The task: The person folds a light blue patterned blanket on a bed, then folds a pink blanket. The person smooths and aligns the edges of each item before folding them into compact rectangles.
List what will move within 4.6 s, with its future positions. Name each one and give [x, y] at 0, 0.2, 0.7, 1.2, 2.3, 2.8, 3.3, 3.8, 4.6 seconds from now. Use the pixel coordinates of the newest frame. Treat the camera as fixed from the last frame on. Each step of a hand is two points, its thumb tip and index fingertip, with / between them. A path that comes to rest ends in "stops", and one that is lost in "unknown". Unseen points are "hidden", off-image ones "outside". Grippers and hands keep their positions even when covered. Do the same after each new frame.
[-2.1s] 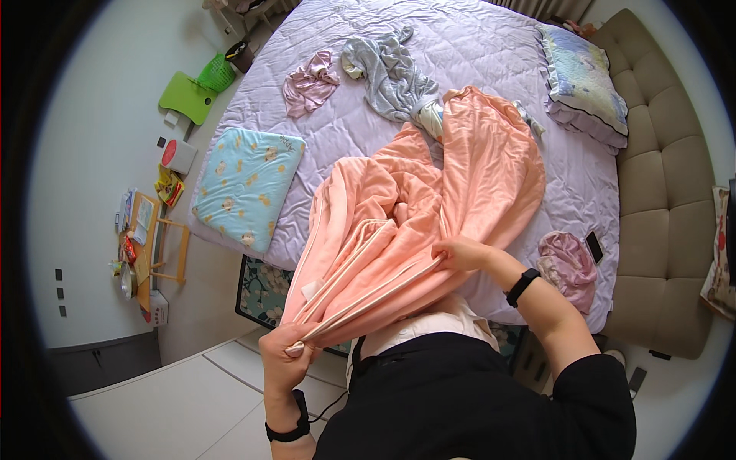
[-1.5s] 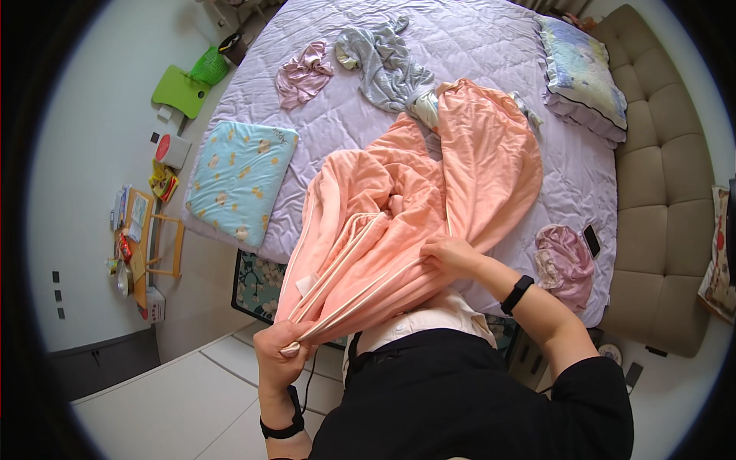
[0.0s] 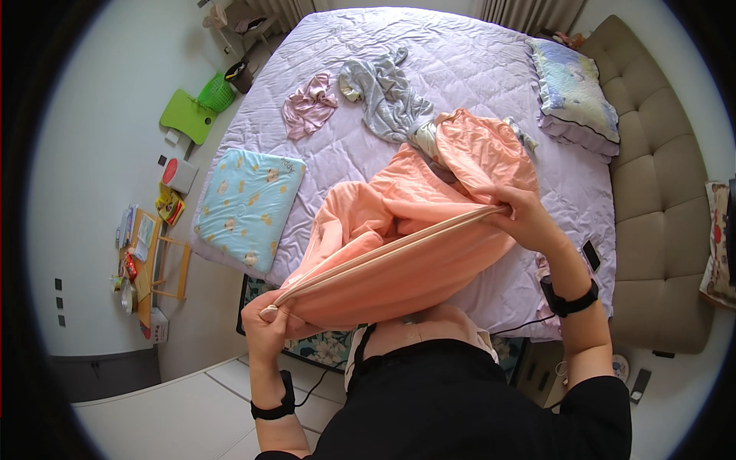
peach-pink blanket with white piping: [397, 236] [401, 232] [355, 244] [413, 221] [394, 251] [395, 244] [389, 249] [395, 239] [398, 243]
left hand: [292, 297]/[292, 294] [256, 262]/[255, 261] [200, 205]/[201, 205] [352, 265]/[356, 228] [295, 325]/[296, 316] [324, 325]/[323, 314] [292, 302]/[290, 296] [296, 303]/[294, 297] [288, 290]/[287, 287]
right hand: [487, 218]/[479, 207] [515, 234]/[507, 216] [439, 237]/[428, 220] [394, 264]/[394, 256] [442, 311]/[424, 301] [366, 284]/[358, 270] [438, 227]/[435, 223] [401, 258]/[397, 254] [471, 250]/[476, 238]

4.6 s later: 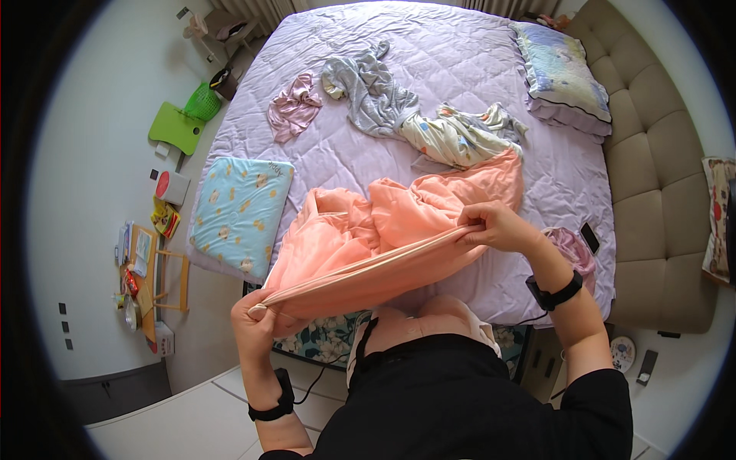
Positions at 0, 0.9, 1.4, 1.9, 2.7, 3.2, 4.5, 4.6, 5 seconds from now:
peach-pink blanket with white piping: [385, 242] [389, 231] [374, 254] [369, 245] [378, 251] [386, 246] stops
left hand: [280, 297]/[279, 293] [367, 296]/[370, 279] [293, 337]/[295, 318] [319, 324]/[323, 308] [295, 305]/[299, 294] [289, 298]/[294, 284] [269, 285]/[272, 275] [267, 286]/[270, 275] [261, 278]/[266, 272]
right hand: [462, 244]/[466, 230] [376, 290]/[376, 284] [448, 299]/[442, 295] [355, 296]/[345, 287] [422, 253]/[418, 249] [453, 241]/[446, 236] [457, 260]/[446, 238] [457, 252]/[447, 240] [527, 219]/[528, 213]

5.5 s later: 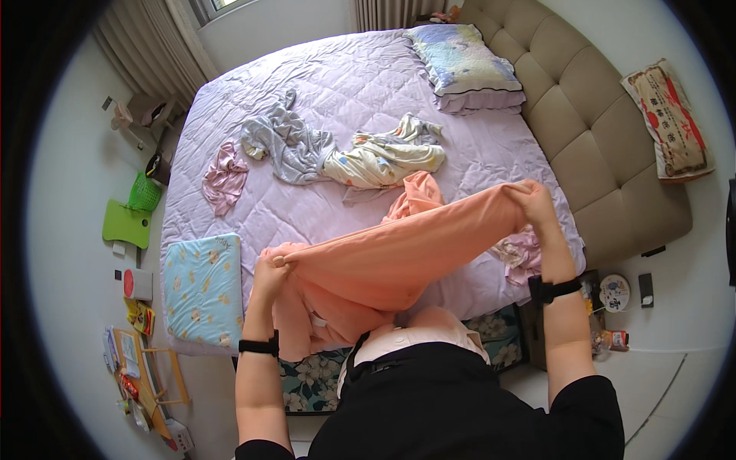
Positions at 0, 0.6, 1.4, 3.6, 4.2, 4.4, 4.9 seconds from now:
peach-pink blanket with white piping: [379, 259] [342, 265] [320, 277] [387, 285] [398, 280] [402, 276] [419, 272]
left hand: [293, 260]/[294, 259] [349, 265]/[353, 271] [342, 290]/[334, 277] [382, 297]/[386, 297] [334, 280]/[342, 274] [330, 294]/[340, 282] [363, 319]/[361, 297]
right hand: [506, 188]/[510, 186] [379, 245]/[382, 241] [357, 285]/[360, 276] [469, 360]/[457, 351] [519, 306]/[523, 296] [559, 261]/[556, 251] [577, 199]/[568, 191]

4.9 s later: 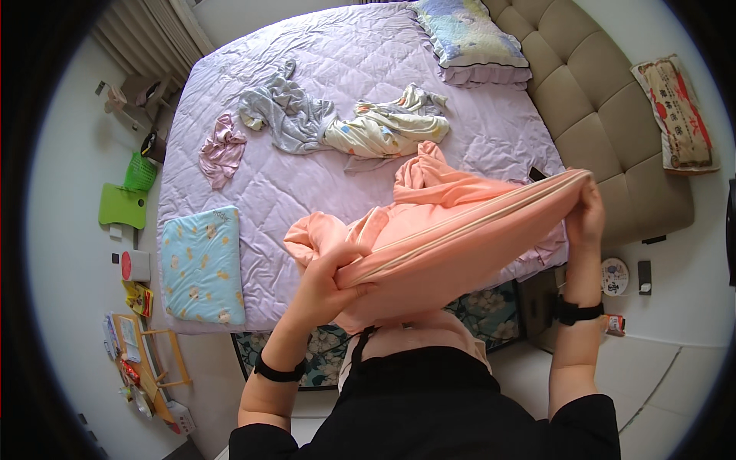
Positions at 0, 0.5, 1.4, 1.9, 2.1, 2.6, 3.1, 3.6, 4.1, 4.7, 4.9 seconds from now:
peach-pink blanket with white piping: [431, 242] [384, 244] [408, 239] [474, 202] [453, 207] [385, 252] [408, 242] [415, 235] [421, 240] [448, 247] [452, 242]
left hand: [373, 291]/[371, 267] [382, 275]/[381, 263] [396, 289]/[405, 274] [384, 267]/[379, 244] [344, 273]/[347, 263] [259, 312]/[261, 308] [403, 272]/[399, 234] [432, 287]/[441, 261] [370, 246]/[375, 242] [332, 259]/[328, 257] [337, 266]/[332, 265]
right hand: [589, 178]/[580, 169] [440, 240]/[437, 230] [513, 221]/[511, 199] [618, 152]/[612, 125] [597, 137]/[591, 115] [517, 203]/[513, 191] [489, 275]/[483, 253] [480, 288]/[473, 280] [479, 291]/[476, 267] [603, 227]/[602, 204] [633, 207]/[630, 182]

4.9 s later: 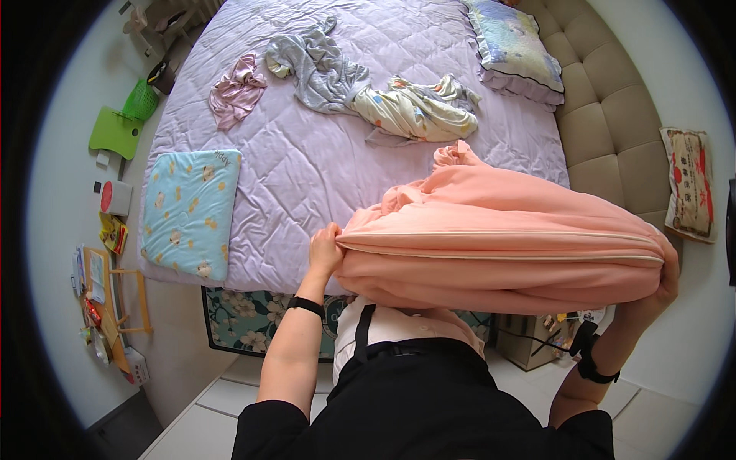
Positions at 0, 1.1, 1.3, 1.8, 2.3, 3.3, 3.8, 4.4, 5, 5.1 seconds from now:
peach-pink blanket with white piping: [489, 242] [464, 204] [427, 183] [414, 210] [413, 205] [400, 195] [373, 191] stops
left hand: [344, 237]/[339, 235] [266, 223]/[269, 223] [194, 172]/[194, 168] [195, 229]/[197, 226] [154, 211]/[156, 205] [354, 189]/[357, 168] [460, 248]/[463, 235] [450, 236]/[444, 227] [439, 229]/[439, 209] [441, 231]/[439, 211]
right hand: [656, 254]/[658, 233] [691, 153]/[686, 135] [692, 166]/[688, 152] [619, 173]/[614, 161] [566, 194]/[566, 191] [501, 199]/[506, 187] [455, 193]/[448, 183] [466, 197]/[468, 168] [460, 208]/[453, 190] [457, 218]/[455, 191]

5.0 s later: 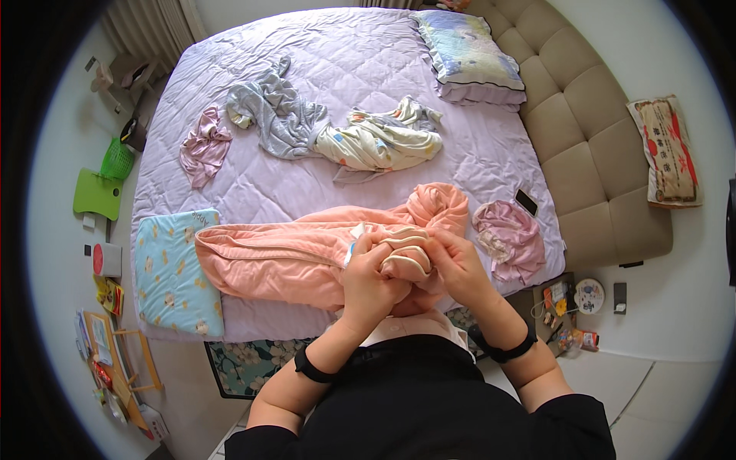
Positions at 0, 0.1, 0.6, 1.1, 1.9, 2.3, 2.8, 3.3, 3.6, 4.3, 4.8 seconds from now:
peach-pink blanket with white piping: [333, 253] [332, 254] [376, 252] [376, 267] [375, 262] [373, 265] [352, 274] [345, 282] [361, 285] [389, 275] [317, 202]
left hand: [404, 272]/[400, 254] [407, 274]/[402, 256] [387, 291]/[391, 281] [354, 265]/[363, 259] [326, 284]/[333, 259] [315, 289]/[312, 281] [417, 305]/[403, 295] [383, 341]/[376, 326] [344, 337]/[338, 329] [281, 296]/[281, 287] [64, 172]/[82, 146]
right hand: [418, 252]/[410, 235] [415, 264]/[411, 237] [521, 285]/[527, 264] [546, 316]/[537, 308] [579, 222]/[573, 208] [577, 217]/[573, 202] [431, 307]/[428, 281] [419, 333]/[420, 321] [473, 307]/[467, 295] [528, 249]/[525, 230] [608, 48]/[599, 17]

